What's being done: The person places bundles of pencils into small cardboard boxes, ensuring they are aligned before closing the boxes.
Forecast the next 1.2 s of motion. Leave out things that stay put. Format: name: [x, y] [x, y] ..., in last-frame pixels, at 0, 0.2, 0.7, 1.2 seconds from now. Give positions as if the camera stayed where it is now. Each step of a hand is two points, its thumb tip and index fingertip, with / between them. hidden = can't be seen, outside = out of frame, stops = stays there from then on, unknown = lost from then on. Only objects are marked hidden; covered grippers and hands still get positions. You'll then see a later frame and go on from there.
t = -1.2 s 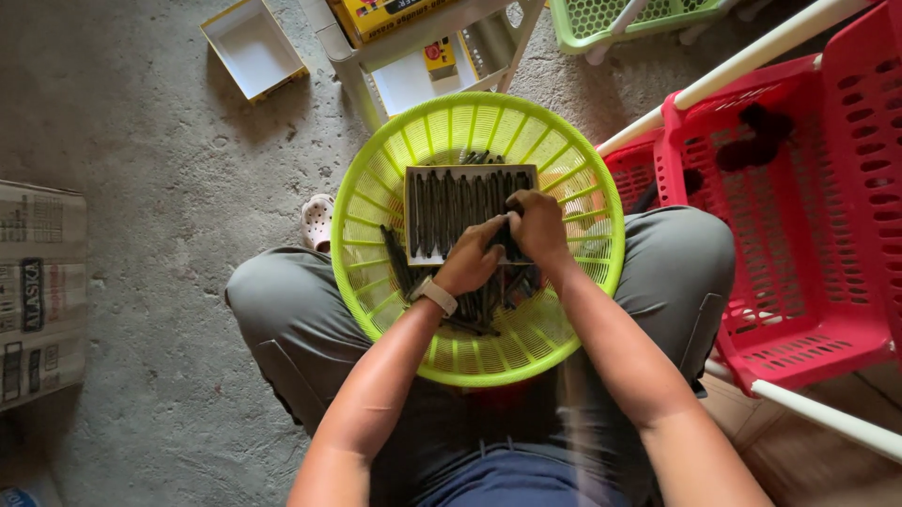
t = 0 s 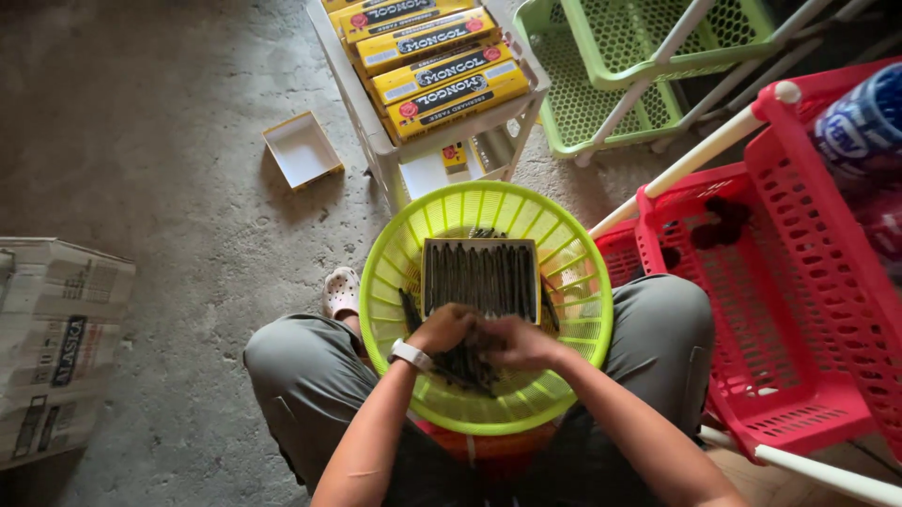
small bundle of dark pencils: [476, 338] [484, 310] [486, 309] hidden
left hand: [474, 321]/[477, 326] [472, 302]/[483, 313] [471, 303]/[468, 298] [461, 326]/[455, 308]
right hand: [484, 362]/[473, 349] [495, 311]/[492, 299] [509, 312]/[510, 307] [496, 358]/[499, 352]

